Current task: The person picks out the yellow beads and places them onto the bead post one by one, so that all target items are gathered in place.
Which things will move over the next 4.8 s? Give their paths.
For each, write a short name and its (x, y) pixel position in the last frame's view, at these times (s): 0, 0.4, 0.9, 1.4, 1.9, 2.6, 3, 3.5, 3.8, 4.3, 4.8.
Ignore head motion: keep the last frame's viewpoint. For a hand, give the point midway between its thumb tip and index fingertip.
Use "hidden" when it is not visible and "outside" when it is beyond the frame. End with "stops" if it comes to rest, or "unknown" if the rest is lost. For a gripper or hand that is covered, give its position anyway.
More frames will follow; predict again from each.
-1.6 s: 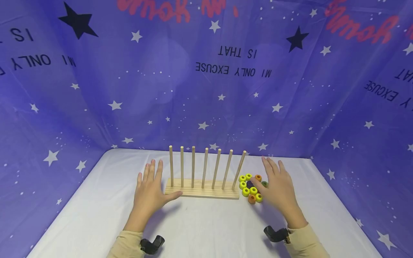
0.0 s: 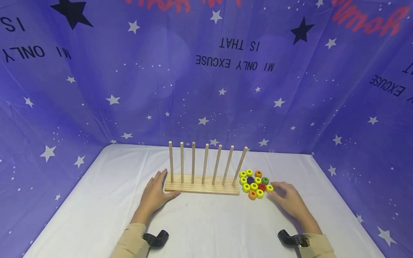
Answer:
yellow bead: (270, 188) (270, 188) (270, 188) (273, 185) (273, 170) (269, 147) (263, 139) (247, 132) (233, 130) (208, 131) (180, 135)
right hand: (270, 189) (270, 189) (269, 189) (271, 185) (273, 170) (268, 147) (262, 140) (245, 133) (231, 131) (206, 132) (177, 138)

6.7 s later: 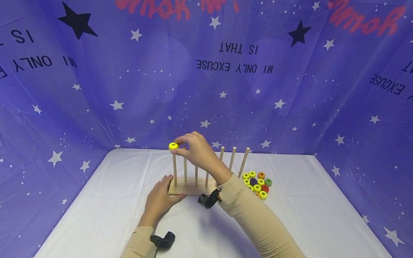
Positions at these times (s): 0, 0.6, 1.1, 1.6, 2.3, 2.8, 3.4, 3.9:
yellow bead: (173, 146) (173, 147) (176, 184) stops
right hand: (170, 148) (171, 149) (171, 146) (180, 140) (220, 129) (252, 130) (260, 151) (265, 166)

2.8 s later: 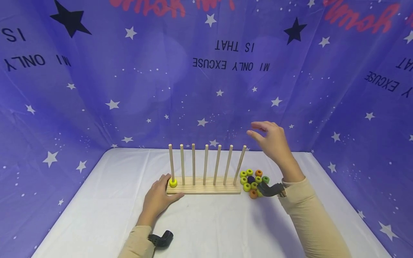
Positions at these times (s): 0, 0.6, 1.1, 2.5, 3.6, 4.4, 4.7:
yellow bead: (260, 193) (260, 193) (260, 193) (260, 192) (259, 194) (262, 182) (262, 173)
right hand: (248, 128) (257, 149) (262, 164) (260, 191) (257, 195) (259, 183) (259, 174)

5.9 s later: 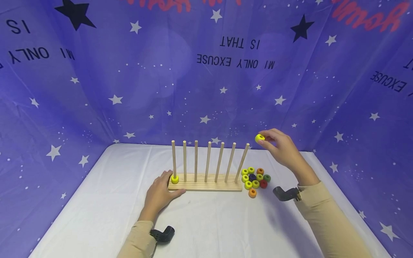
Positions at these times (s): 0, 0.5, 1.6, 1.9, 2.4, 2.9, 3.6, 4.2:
yellow bead: (259, 138) (247, 131) (202, 129) (188, 133) (175, 136) (173, 139) (173, 140) (175, 176)
right hand: (258, 139) (245, 131) (198, 130) (184, 134) (171, 138) (170, 140) (170, 142) (174, 139)

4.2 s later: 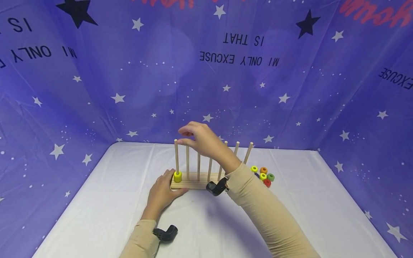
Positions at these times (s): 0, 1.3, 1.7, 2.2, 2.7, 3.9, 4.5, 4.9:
right hand: (176, 138) (253, 126) (260, 140) (262, 161) (262, 174) (259, 185) stops

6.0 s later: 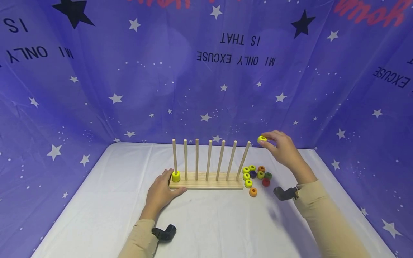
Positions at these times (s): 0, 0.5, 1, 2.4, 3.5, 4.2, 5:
yellow bead: (262, 140) (251, 129) (233, 125) (175, 135) (173, 140) (176, 171) (176, 171)
right hand: (260, 140) (248, 129) (229, 125) (170, 137) (169, 142) (171, 141) (198, 129)

